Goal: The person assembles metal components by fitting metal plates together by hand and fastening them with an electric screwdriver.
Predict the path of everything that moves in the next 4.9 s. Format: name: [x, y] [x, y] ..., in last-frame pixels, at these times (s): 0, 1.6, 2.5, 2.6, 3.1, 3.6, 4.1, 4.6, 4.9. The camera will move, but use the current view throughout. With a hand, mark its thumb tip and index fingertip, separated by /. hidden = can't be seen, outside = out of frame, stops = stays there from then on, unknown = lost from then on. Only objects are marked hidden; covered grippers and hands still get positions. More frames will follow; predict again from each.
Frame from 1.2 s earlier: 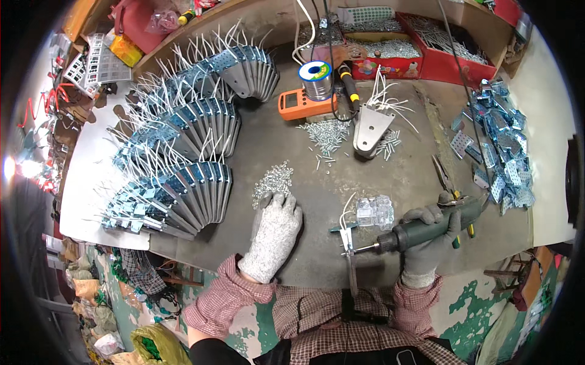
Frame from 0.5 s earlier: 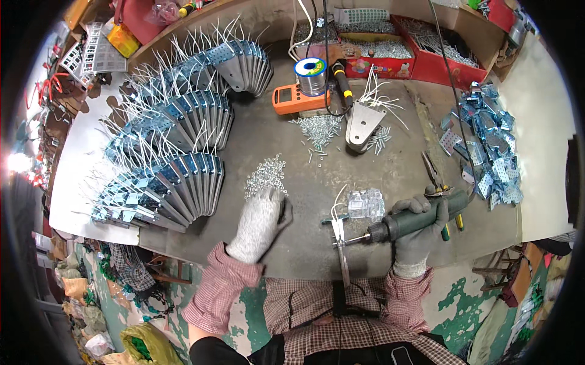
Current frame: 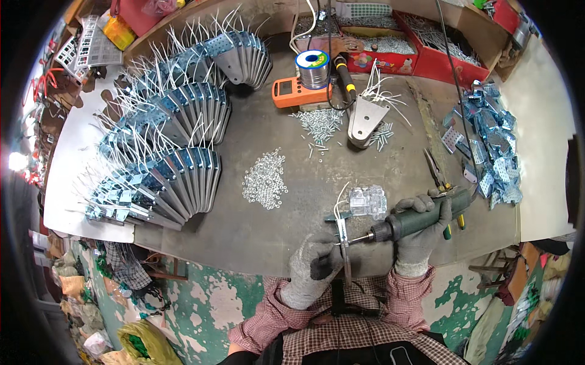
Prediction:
green electric screwdriver: [419, 217] [445, 220] [428, 238] [427, 236] [422, 235] [415, 236] [418, 233] [432, 220] [500, 208]
wired metal plate assembly with blue brackets: [345, 246] [336, 243] [332, 237] [331, 236] [331, 236] [331, 238] [332, 237] [326, 240] [326, 259]
left hand: [341, 257]/[330, 247] [330, 264]/[331, 246] [288, 193]/[292, 185] [287, 190]/[291, 182] [293, 201]/[287, 189] [324, 252]/[320, 248] [329, 252]/[327, 249] [322, 251]/[329, 245] [315, 267]/[327, 244]
right hand: [446, 200]/[437, 193] [440, 200]/[429, 190] [433, 192]/[419, 182] [433, 192]/[418, 183] [432, 191]/[418, 184] [432, 192]/[418, 186] [437, 194]/[422, 192] [435, 203]/[418, 195] [468, 211]/[467, 190]

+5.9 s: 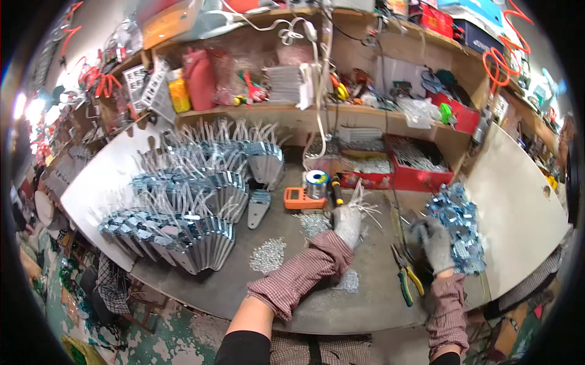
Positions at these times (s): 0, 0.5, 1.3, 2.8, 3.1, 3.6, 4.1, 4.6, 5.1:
tapered metal plate with white wires: [344, 254] [335, 290] [343, 289] [342, 286] stops
left hand: [356, 222]/[349, 216] [332, 304]/[341, 269] [343, 308]/[346, 268] [342, 300]/[343, 268] [342, 301]/[345, 268] [344, 300]/[343, 268] [341, 299]/[338, 267] [343, 299]/[341, 267] [345, 299]/[350, 266]
right hand: [419, 232]/[418, 224] [423, 231]/[422, 226] [364, 296]/[362, 291] [366, 229]/[368, 226] [370, 239]/[372, 234] [352, 271]/[348, 257] [355, 248]/[353, 238] [351, 246]/[348, 239] [365, 238]/[364, 232]

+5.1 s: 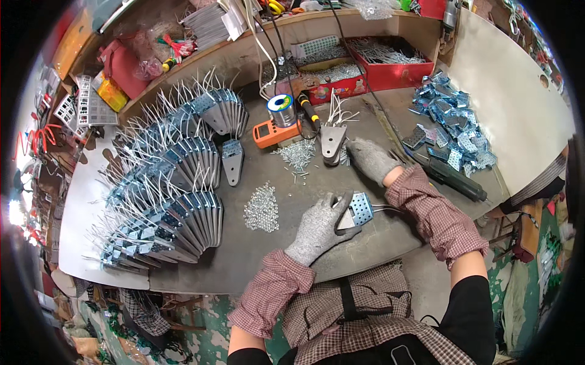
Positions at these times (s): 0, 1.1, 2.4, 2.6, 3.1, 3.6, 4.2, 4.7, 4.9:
tapered metal plate with white wires: [350, 215] [348, 216] [346, 218] [350, 212] [407, 213] [404, 224] [404, 226] [410, 225] [404, 230]
blue perforated metal bracket: hidden hidden hidden hidden hidden [418, 138] [423, 138] [381, 186] [340, 235]
left hand: [355, 230]/[348, 192] [355, 231]/[346, 194] [353, 231]/[347, 192] [351, 230]/[345, 193] [415, 152]/[410, 131] [386, 118]/[388, 116] [413, 138]/[416, 131] [364, 173]/[374, 169] [329, 227]/[335, 217]
right hand: [354, 155]/[350, 149] [352, 169]/[346, 165] [360, 229]/[352, 218] [362, 234]/[350, 222] [397, 232]/[405, 210] [395, 233]/[406, 212] [396, 229]/[405, 209] [401, 232]/[412, 212] [400, 237]/[407, 215]

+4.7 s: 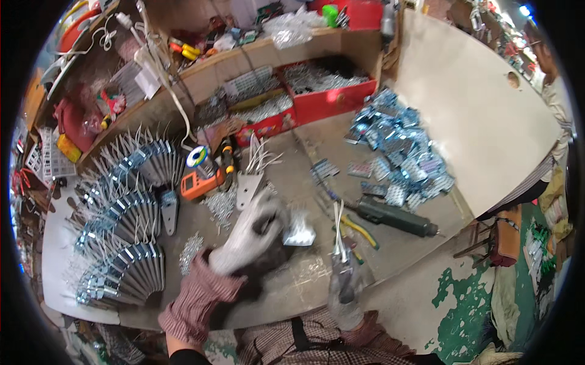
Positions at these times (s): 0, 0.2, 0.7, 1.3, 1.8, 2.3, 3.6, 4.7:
green electric screwdriver: [395, 218] [395, 218] [395, 218] [395, 218] [414, 189] [320, 254] stops
tapered metal plate with white wires: [343, 269] [337, 275] [272, 300] [256, 294] [269, 292] [266, 300] [264, 296] [258, 298]
blue perforated metal bracket: [298, 236] [262, 285] [249, 280] [246, 276] [259, 276] [252, 278] [253, 277] [251, 284]
left hand: [277, 226]/[285, 221] [250, 277]/[254, 269] [249, 285]/[238, 276] [266, 309]/[252, 285] [278, 312]/[256, 286] [278, 316]/[255, 289] [214, 254]/[206, 249] [254, 306]/[250, 293]
right hand: [331, 277]/[345, 255] [332, 281]/[340, 259] [276, 303]/[263, 272] [310, 272]/[308, 257] [408, 213]/[405, 199] [340, 235]/[325, 226] [338, 232]/[323, 220] [339, 232]/[324, 232]

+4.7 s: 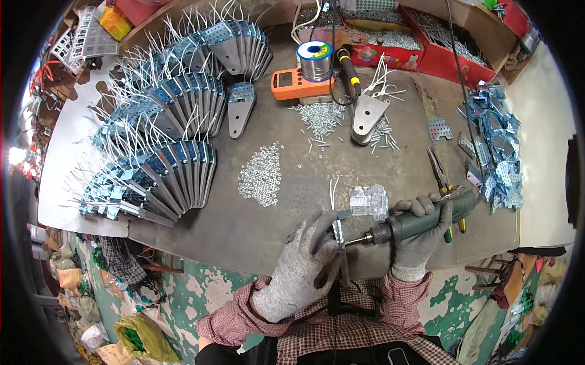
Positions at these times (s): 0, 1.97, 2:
blue perforated metal bracket: [342, 228] [330, 232] [330, 233]
blue perforated metal bracket: [334, 227] [318, 236] [317, 237]
left hand: [334, 257]/[339, 241] [328, 264]/[318, 237] [328, 264]/[318, 236]
right hand: [450, 204]/[438, 198] [438, 201]/[428, 189] [437, 200]/[427, 189]

